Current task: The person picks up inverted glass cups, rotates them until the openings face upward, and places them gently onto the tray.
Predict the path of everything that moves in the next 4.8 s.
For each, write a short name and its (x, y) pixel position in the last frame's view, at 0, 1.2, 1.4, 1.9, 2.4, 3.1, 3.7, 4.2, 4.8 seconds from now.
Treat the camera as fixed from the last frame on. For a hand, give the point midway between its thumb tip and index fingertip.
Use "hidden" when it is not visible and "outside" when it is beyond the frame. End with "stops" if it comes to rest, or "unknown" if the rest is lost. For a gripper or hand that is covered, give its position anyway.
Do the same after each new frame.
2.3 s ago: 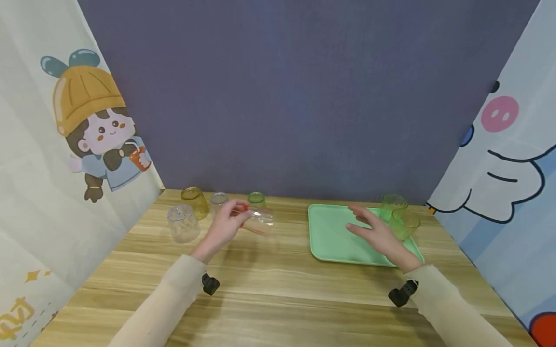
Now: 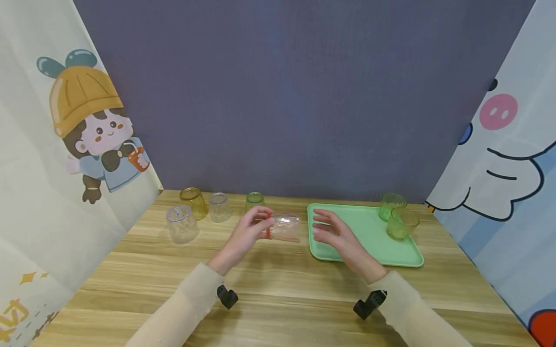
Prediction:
pink glass cup: (283, 227) (293, 231) (295, 231) (298, 232) (308, 241) (324, 248) (338, 247) (345, 246) (356, 244)
left hand: (275, 217) (285, 222) (285, 222) (289, 223) (289, 224) (283, 216) (270, 206) (269, 200) (268, 198)
right hand: (317, 221) (309, 224) (309, 225) (312, 225) (319, 233) (328, 240) (339, 240) (344, 239) (353, 239)

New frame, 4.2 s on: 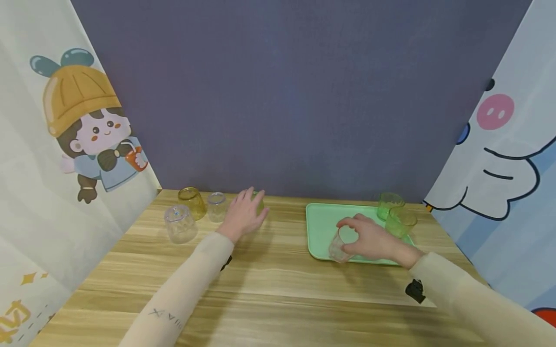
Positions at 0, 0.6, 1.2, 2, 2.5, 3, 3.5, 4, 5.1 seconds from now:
pink glass cup: (343, 245) (354, 244) (360, 243) (370, 244) (379, 245) (387, 245) (395, 248) (400, 248) (408, 249)
tall green glass cup: (257, 203) (257, 203) (257, 203) (257, 209) (256, 213) (255, 214) stops
right hand: (342, 239) (351, 238) (356, 238) (365, 239) (374, 238) (383, 237) (391, 238) (396, 235) (404, 236)

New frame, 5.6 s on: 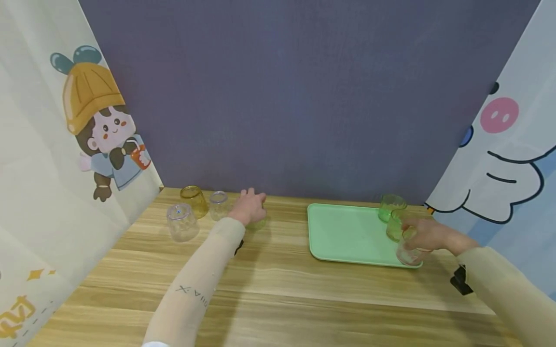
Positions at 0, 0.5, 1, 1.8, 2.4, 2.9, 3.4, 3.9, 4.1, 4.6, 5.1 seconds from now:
pink glass cup: (412, 249) (412, 249) (413, 248) (407, 304) stops
tall green glass cup: (257, 216) (257, 216) (257, 215) (258, 215) (257, 223) (253, 231) (258, 232) (262, 233) (263, 233) (269, 235) (272, 235)
left hand: (267, 206) (267, 205) (267, 206) (266, 205) (264, 213) (257, 219) (257, 219) (259, 220) (260, 220) (263, 222) (264, 223)
right hand: (408, 238) (408, 239) (408, 237) (397, 233) (385, 248) (364, 260) (347, 255) (341, 251) (340, 250) (334, 243) (325, 241)

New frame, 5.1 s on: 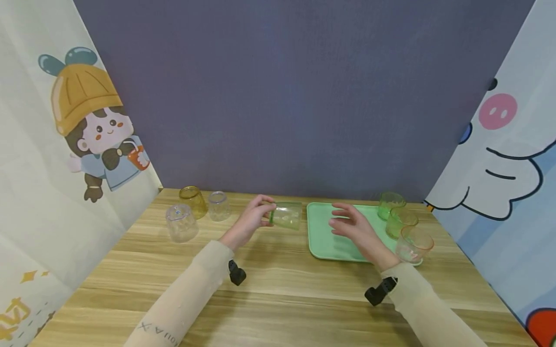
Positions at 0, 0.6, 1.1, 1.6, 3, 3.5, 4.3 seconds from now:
tall green glass cup: (286, 215) (290, 216) (295, 216) (298, 215) (305, 218) (310, 225) (328, 230)
left hand: (277, 204) (280, 206) (286, 205) (288, 206) (293, 212) (289, 212) unknown
right hand: (335, 213) (324, 211) (320, 209) (316, 210) (318, 212) (320, 216) (329, 223)

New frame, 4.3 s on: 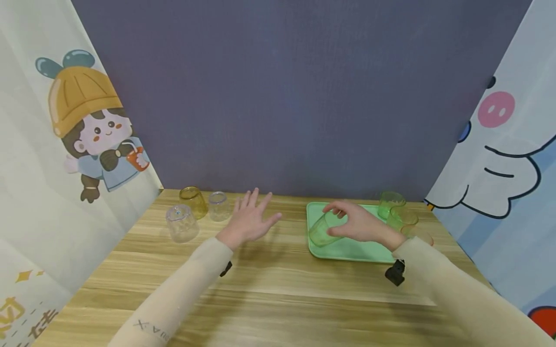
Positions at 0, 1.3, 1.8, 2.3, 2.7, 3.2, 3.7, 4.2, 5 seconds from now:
tall green glass cup: (327, 228) (351, 225) (355, 223) (362, 222) (367, 220) (369, 218) (370, 214) (370, 214) (371, 221)
small clear glass cup: (219, 205) (219, 205) hidden hidden hidden hidden (223, 209) (222, 212) (217, 217)
right hand: (327, 222) (348, 220) (352, 218) (359, 218) (364, 216) (367, 212) (369, 210) (368, 209) (368, 214)

